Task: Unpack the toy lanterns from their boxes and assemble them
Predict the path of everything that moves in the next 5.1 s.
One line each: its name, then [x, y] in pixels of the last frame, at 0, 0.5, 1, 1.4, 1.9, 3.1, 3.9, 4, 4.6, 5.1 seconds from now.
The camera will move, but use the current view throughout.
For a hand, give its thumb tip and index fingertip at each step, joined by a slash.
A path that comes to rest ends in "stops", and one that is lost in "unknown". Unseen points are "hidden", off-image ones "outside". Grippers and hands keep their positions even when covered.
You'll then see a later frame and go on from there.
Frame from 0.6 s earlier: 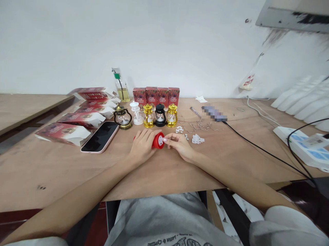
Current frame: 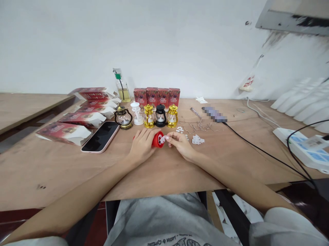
small white battery cover: [163, 139] [188, 133] hidden hidden hidden hidden hidden hidden hidden hidden
left hand: [157, 141]/[160, 131] [155, 141]/[159, 131] [156, 142]/[160, 132] [161, 143]/[162, 133] [161, 144]/[161, 131] [161, 146]/[163, 136] stops
right hand: [164, 137]/[165, 139] [186, 131]/[188, 133] [185, 129]/[187, 129] [161, 147]/[162, 144] [159, 149]/[161, 142] [157, 154]/[161, 146] [160, 150]/[161, 149] [160, 150]/[160, 150] [161, 148]/[161, 148] [161, 147]/[162, 149]

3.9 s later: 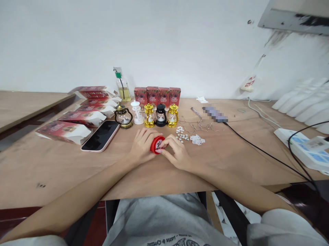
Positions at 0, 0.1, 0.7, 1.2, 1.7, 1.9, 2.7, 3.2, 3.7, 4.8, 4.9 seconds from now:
red toy lantern: [156, 144] [156, 144] [156, 146] [156, 146] [156, 144] [156, 145] [155, 140] [150, 138] [148, 137] [145, 131] [142, 130]
left hand: [163, 147]/[162, 136] [163, 147]/[162, 136] [164, 148]/[163, 137] [163, 146]/[162, 137] [164, 147]/[162, 136] [164, 146]/[162, 136] [162, 143]/[160, 134] [159, 141]/[158, 133] [157, 136]/[159, 134] [155, 137]/[166, 133] [151, 134]/[161, 130]
right hand: [160, 150]/[161, 149] [160, 150]/[160, 149] [161, 148]/[161, 148] [161, 147]/[162, 148] [161, 148]/[161, 146] [160, 147]/[162, 147] [160, 145]/[160, 143] [158, 145]/[161, 141] [158, 147]/[160, 144] [158, 153]/[158, 148] [156, 156]/[154, 149]

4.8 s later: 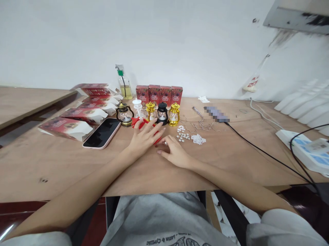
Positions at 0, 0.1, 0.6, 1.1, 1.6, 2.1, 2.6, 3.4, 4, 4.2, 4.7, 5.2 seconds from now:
red toy lantern: [147, 129] [143, 128] [133, 129] [136, 132] [127, 129] [106, 126] [119, 120] [125, 116] stops
red Christmas lantern box: [177, 95] [177, 95] [177, 95] [177, 95] [177, 95] [177, 95] [177, 95] [177, 95] [175, 96] [176, 96] [193, 72] [161, 131]
left hand: [156, 135]/[167, 131] [153, 132]/[162, 128] [140, 130]/[147, 124] [151, 134]/[145, 126] [141, 131]/[140, 118] [126, 127]/[134, 121] [136, 130]/[141, 131] [139, 129]/[145, 129] [144, 134]/[148, 133] [145, 135]/[148, 133] [144, 133]/[142, 129] [139, 120]/[153, 122]
right hand: [159, 151]/[159, 146] [156, 154]/[155, 148] [157, 150]/[153, 146] [168, 135]/[170, 136] [172, 133]/[171, 132] [172, 133]/[171, 133] [172, 134]/[169, 132] [174, 128]/[168, 124] [171, 98]/[175, 85] [168, 98]/[175, 86] [193, 70]/[202, 64] [178, 130]/[177, 122]

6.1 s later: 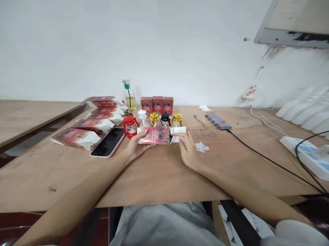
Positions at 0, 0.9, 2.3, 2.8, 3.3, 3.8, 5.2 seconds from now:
red Christmas lantern box: [155, 135] [157, 139] [153, 132] [152, 122] [154, 123] [151, 121] [161, 133]
black toy lantern: hidden hidden hidden [195, 130] [174, 150] [170, 141] [169, 138]
left hand: [148, 132]/[150, 129] [150, 135]/[152, 132] [146, 129]/[149, 129] [136, 125]/[151, 129] [137, 126]/[157, 131] [135, 125]/[156, 130] [150, 133]/[149, 128]
right hand: [180, 138]/[174, 135] [174, 145]/[172, 135] unknown

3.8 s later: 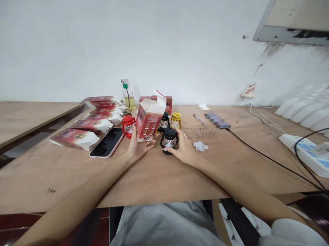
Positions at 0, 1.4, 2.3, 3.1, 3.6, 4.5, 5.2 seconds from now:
red Christmas lantern box: [150, 121] [160, 133] [165, 128] [165, 127] [165, 131] [170, 127] [169, 136]
left hand: [134, 125]/[155, 129] [149, 132]/[148, 128] [145, 132]/[149, 127] [145, 129]/[148, 125] [147, 137]/[151, 126] [147, 142]/[151, 124] [160, 155]/[161, 134]
right hand: [164, 149]/[173, 126] [172, 145]/[179, 129] [180, 139]/[176, 140] [180, 139]/[175, 139] [177, 143]/[177, 139] [186, 130]/[180, 137] [185, 130]/[180, 140]

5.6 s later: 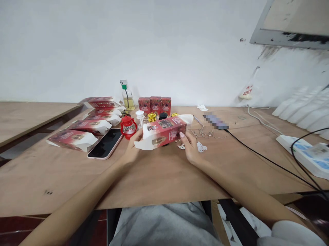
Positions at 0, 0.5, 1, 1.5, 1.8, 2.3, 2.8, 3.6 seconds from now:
red Christmas lantern box: [165, 133] [165, 132] [170, 134] [170, 135] [168, 134] [162, 158] [155, 155] [157, 152]
left hand: [151, 138]/[152, 127] [147, 134]/[151, 124] [156, 152]/[159, 140] [159, 154]/[161, 147] [156, 148]/[159, 134] [156, 151]/[165, 149] [153, 149]/[159, 134] [156, 146]/[160, 139]
right hand: [180, 134]/[176, 137] [176, 136]/[180, 132] [181, 132]/[185, 129] [181, 132]/[184, 129] [187, 131]/[186, 141] [179, 149]/[178, 145] [183, 144]/[181, 137] [165, 167]/[164, 137]

